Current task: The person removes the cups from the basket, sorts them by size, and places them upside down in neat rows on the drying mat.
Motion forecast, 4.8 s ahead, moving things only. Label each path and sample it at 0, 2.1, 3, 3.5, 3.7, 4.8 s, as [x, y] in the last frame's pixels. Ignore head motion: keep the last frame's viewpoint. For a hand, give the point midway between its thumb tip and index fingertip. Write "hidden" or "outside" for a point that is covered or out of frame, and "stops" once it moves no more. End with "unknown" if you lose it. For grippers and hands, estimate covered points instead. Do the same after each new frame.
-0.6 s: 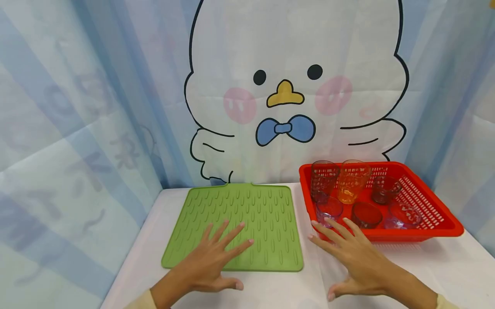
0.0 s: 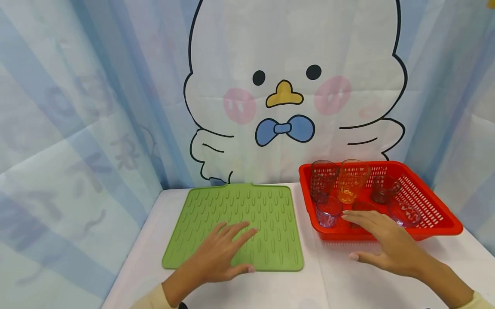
clear light-blue cup: [405, 216] [398, 214] [397, 200] [372, 208] [362, 215] [332, 235]
left hand: [258, 246] [299, 220] [319, 215] [327, 212] [329, 215] [329, 236]
right hand: [344, 236] [402, 214] [395, 199] [369, 208] [360, 216] [331, 235]

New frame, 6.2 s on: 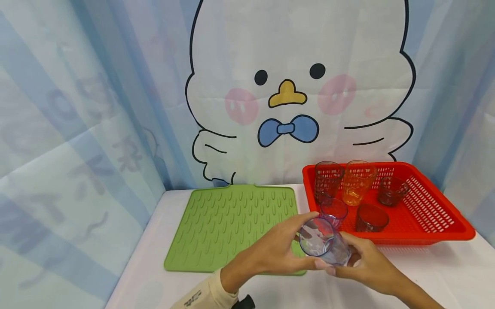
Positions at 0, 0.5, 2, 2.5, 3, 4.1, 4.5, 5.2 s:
clear light-blue cup: [325, 242] [323, 242] [315, 252] [315, 252] [309, 251] [262, 238] [238, 234] [214, 219]
left hand: [323, 236] [313, 237] [255, 253] [209, 253] [187, 254] stops
right hand: [327, 250] [331, 243] [323, 243] [321, 244] [313, 243] [261, 232] [238, 228] [213, 213]

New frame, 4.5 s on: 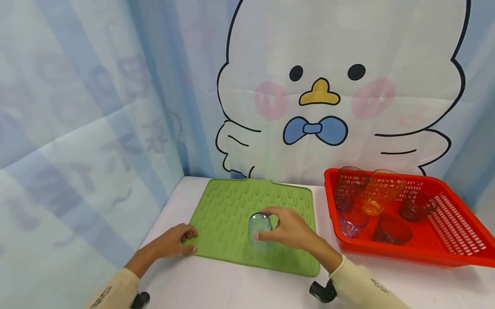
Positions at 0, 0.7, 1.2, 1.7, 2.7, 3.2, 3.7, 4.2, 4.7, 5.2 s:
clear light-blue cup: [260, 231] [234, 212] [227, 203] [218, 202] stops
right hand: [258, 224] [233, 206] [227, 196] [219, 196] [221, 193] [233, 192] [242, 199] [265, 214] [309, 226] [353, 217]

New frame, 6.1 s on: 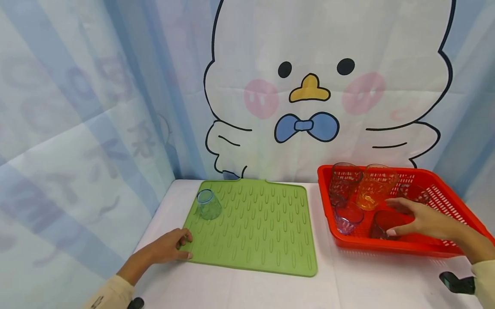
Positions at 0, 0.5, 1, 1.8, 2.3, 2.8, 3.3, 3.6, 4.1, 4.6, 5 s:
smoky gray short cup: [389, 226] [391, 224] [391, 224] [390, 221] [394, 212] [374, 215] [336, 239] [319, 250] [303, 265] [296, 269] [294, 271]
left hand: [194, 248] [194, 248] [194, 248] [195, 249] [204, 245] [227, 240] [253, 246] [271, 253] [288, 261] [292, 266] [293, 269]
right hand: [386, 215] [387, 221] [388, 222] [388, 220] [392, 210] [371, 216] [333, 236] [316, 248] [300, 263] [294, 269] [293, 271]

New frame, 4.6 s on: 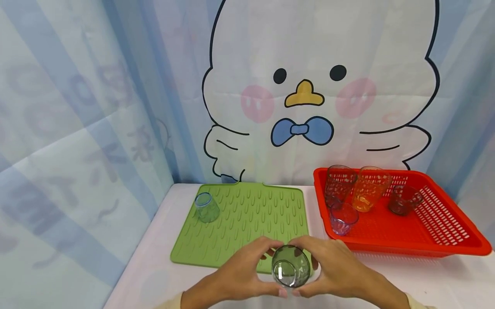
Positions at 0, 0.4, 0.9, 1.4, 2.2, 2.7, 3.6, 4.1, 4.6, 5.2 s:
smoky gray short cup: [291, 266] [289, 268] [285, 260] [288, 259] [280, 266] [281, 264] [275, 264] [272, 264] [274, 259] [274, 251]
left hand: [287, 265] [288, 268] [285, 260] [287, 258] [280, 258] [271, 253] [265, 262] [262, 262] [237, 253] [200, 245]
right hand: [290, 267] [289, 270] [287, 273] [278, 269] [284, 277] [286, 269] [286, 261] [283, 259] [283, 254] [282, 247]

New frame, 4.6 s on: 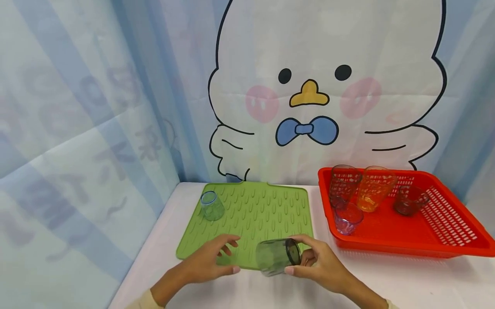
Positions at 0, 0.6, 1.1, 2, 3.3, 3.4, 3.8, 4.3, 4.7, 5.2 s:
smoky gray short cup: [278, 257] [278, 249] [275, 238] [254, 213] [238, 200] stops
left hand: [242, 250] [205, 242] [199, 244] stops
right hand: [287, 252] [286, 245] [278, 231] [253, 207] [236, 194] stops

